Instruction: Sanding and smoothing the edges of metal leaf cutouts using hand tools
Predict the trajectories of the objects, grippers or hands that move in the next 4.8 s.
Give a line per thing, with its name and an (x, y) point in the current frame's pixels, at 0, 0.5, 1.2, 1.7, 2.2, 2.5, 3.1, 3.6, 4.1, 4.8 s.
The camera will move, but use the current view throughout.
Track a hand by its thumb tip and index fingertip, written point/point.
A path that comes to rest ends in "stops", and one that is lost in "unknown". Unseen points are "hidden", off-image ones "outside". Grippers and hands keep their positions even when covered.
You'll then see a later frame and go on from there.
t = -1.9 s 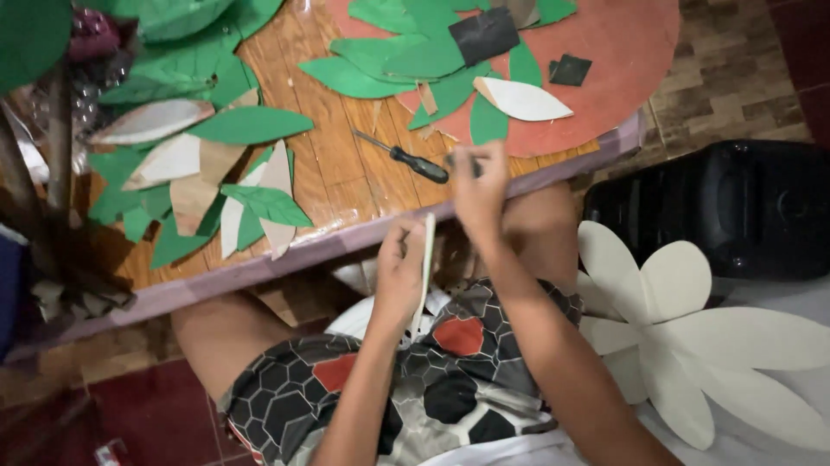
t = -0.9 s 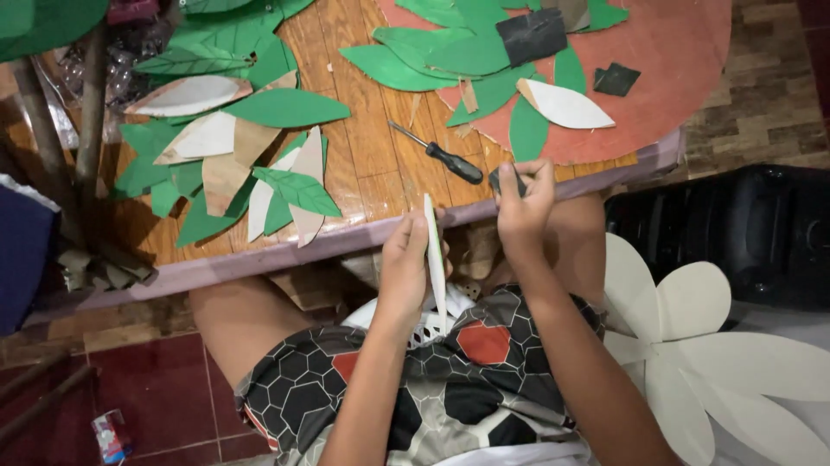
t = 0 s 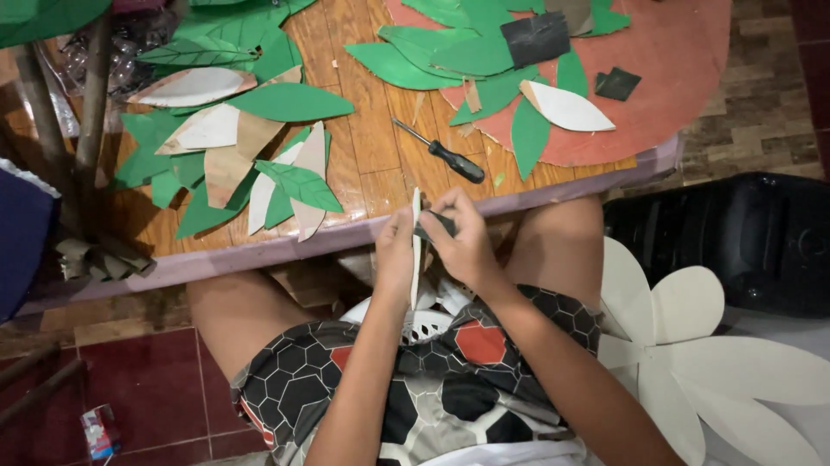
green and white leaf cutout: (416, 252) (411, 244) (411, 247) (414, 244) (416, 246) (414, 240) (425, 255) (414, 242) (411, 235) (410, 233)
small dark sandpaper piece: (437, 225) (429, 235) (427, 236) (426, 283) (424, 243) (426, 275) (436, 220) (498, 205) (492, 214) (443, 260)
left hand: (403, 208)/(417, 212) (399, 212)/(410, 212) (401, 215)/(407, 220) (405, 219)/(405, 233) (403, 222)/(413, 229) (401, 219)/(417, 231) (416, 209)/(431, 238) (405, 212)/(418, 215) (400, 210)/(417, 216) (392, 212)/(416, 229)
right hand: (425, 214)/(434, 214) (407, 224)/(419, 231) (410, 229)/(419, 235) (410, 277)/(420, 276) (412, 231)/(423, 239) (408, 266)/(424, 270) (421, 210)/(431, 212) (495, 196)/(502, 209) (489, 195)/(494, 206) (422, 251)/(431, 254)

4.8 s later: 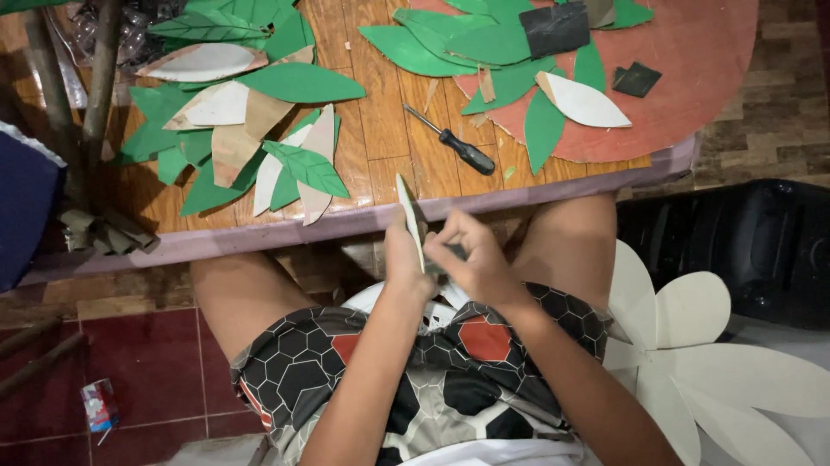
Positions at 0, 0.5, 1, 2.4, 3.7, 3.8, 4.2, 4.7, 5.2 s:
green and white leaf cutout: (412, 225) (419, 223) (419, 224) (413, 220) (455, 221) (458, 222) (468, 212) (471, 210) (463, 221)
small dark sandpaper piece: (447, 255) (447, 255) (443, 247) (436, 230) (481, 177) (484, 178) (502, 174) (500, 169) (488, 181)
left hand: (395, 204)/(419, 222) (403, 203)/(424, 221) (405, 208)/(424, 220) (411, 217)/(426, 228) (448, 214)/(446, 202) (448, 214)/(448, 207) (443, 217)/(445, 216) (445, 217)/(446, 215) (441, 214)/(439, 208)
right hand: (426, 245)/(435, 248) (429, 243)/(442, 246) (425, 232)/(441, 243) (417, 222)/(430, 229) (447, 178)/(454, 170) (447, 178)/(456, 177) (461, 169)/(472, 174) (461, 166)/(473, 173) (449, 185)/(463, 192)

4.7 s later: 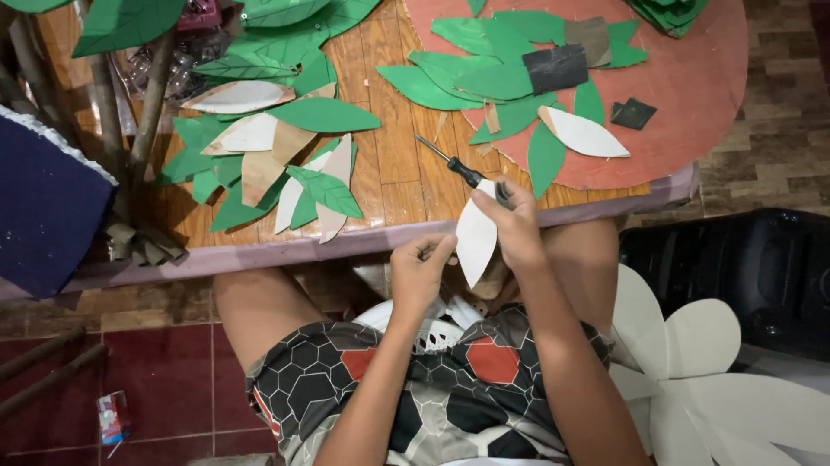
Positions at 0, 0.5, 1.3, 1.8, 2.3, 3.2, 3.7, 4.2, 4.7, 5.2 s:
green and white leaf cutout: (476, 233) (470, 243) (438, 254) (434, 274) (440, 278) (445, 286) (441, 281) stops
small dark sandpaper piece: (503, 195) (492, 206) (476, 297) (501, 270) (460, 255) (457, 246) (448, 262) (441, 264) (431, 283) (431, 288)
left hand: (453, 240)/(455, 238) (449, 237)/(448, 231) (431, 230)/(459, 225) (439, 233)/(440, 239) (436, 230)/(443, 247) (441, 235)/(446, 253) (435, 232)/(439, 250) (432, 235)/(436, 252) (434, 237)/(436, 254) (440, 235)/(439, 252)
right hand: (467, 192)/(479, 199) (456, 210)/(469, 216) (462, 294)/(456, 279) (509, 301)/(481, 250) (435, 250)/(441, 247) (438, 239)/(453, 238) (443, 262)/(444, 252) (436, 263)/(425, 257) (445, 281)/(424, 272) (448, 281)/(430, 281)

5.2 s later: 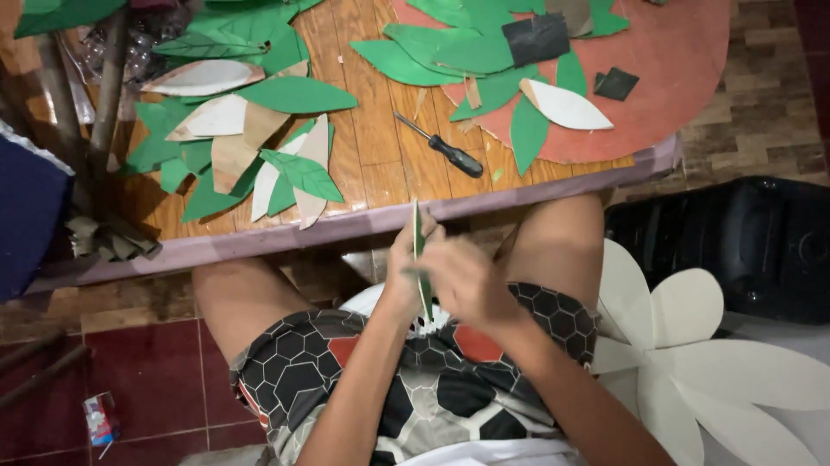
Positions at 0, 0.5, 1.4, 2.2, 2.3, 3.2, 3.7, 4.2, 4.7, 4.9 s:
green and white leaf cutout: (421, 260) (427, 262) (445, 258) (435, 263) (437, 260) (425, 253) (409, 237) (409, 238) (407, 230) (401, 224)
small dark sandpaper piece: (414, 271) (442, 223) (479, 209) (447, 231) (449, 220) (438, 219) (429, 253) (432, 233) (424, 234) (417, 261)
left hand: (421, 215)/(421, 233) (429, 210)/(428, 236) (445, 218)/(461, 236) (427, 214)/(436, 237) (425, 213)/(435, 239) (402, 209)/(421, 223) (388, 192)/(400, 216) (381, 193)/(396, 218) (378, 186)/(397, 203) (367, 188)/(386, 199)
right hand: (431, 262)/(412, 263) (437, 221)/(426, 215) (468, 206)/(466, 203) (449, 223)/(445, 225) (451, 211)/(445, 212) (438, 222)/(431, 215) (439, 250)/(426, 247) (436, 235)/(426, 230) (426, 235)/(418, 237) (423, 257)/(410, 258)

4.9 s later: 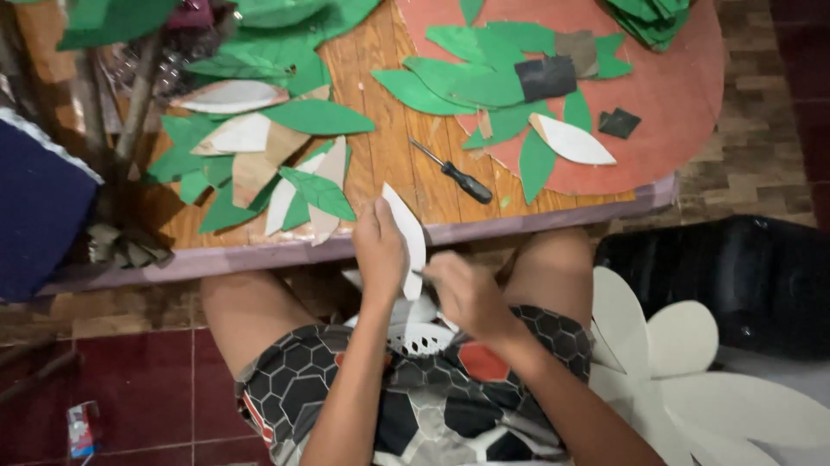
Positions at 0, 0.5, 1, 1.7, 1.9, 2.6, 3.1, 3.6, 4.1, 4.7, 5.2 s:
green and white leaf cutout: (410, 239) (276, 118) (292, 97) stops
small dark sandpaper piece: (425, 274) (476, 256) (520, 240) (592, 116) (575, 147) (597, 180) (523, 149) (452, 187) (439, 196) (428, 196) (431, 195)
green and white leaf cutout: (573, 141) (573, 141) (573, 141) (573, 141) (563, 129) (563, 170) (441, 189) (426, 210) (418, 233) stops
left hand: (381, 204)/(397, 215) (261, 100)/(256, 96) (270, 156)/(234, 126) (263, 222)/(251, 189) (208, 240)/(191, 186) (317, 273)/(308, 218) (425, 225)/(428, 207) (410, 232)/(420, 242) (409, 244)/(418, 259) (409, 248)/(417, 266) (410, 253)/(415, 270)
right hand: (431, 272)/(419, 271) (431, 298)/(421, 304) (498, 234)/(516, 227) (570, 135)/(587, 110) (555, 154)/(572, 141) (583, 186)/(579, 179) (501, 160)/(512, 131) (458, 196)/(447, 178) (439, 204)/(433, 192) (435, 203)/(424, 192) (433, 199)/(433, 198)

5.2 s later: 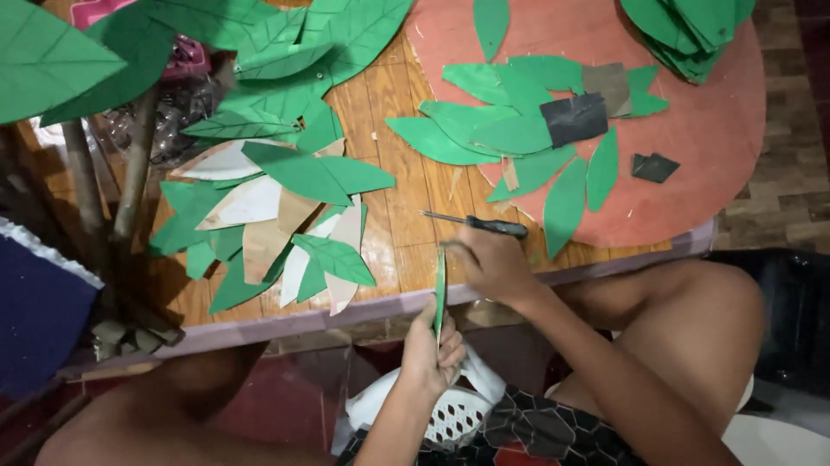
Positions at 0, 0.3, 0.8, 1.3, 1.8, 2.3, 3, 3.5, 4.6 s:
small dark sandpaper piece: (451, 245) (448, 264) (440, 241) (445, 253) (440, 280) (472, 225) (457, 247) (447, 255) (454, 233)
green and white leaf cutout: (441, 298) (440, 297) (434, 295) (438, 303) (438, 298) (446, 278) (435, 271) (429, 268) (439, 274)
left hand: (430, 300)/(437, 323) (428, 296)/(436, 321) (424, 296)/(433, 318) (427, 298)/(438, 320) (427, 295)/(437, 316) (431, 273)/(443, 296) (434, 282)/(429, 278) (427, 280)/(419, 281) (440, 288)/(430, 297)
right hand: (454, 250)/(454, 248) (445, 269)/(467, 270) (441, 247)/(452, 244) (444, 258)/(454, 253) (444, 288)/(459, 285) (476, 230)/(469, 226) (453, 260)/(446, 232) (447, 271)/(436, 258) (459, 253)/(449, 224)

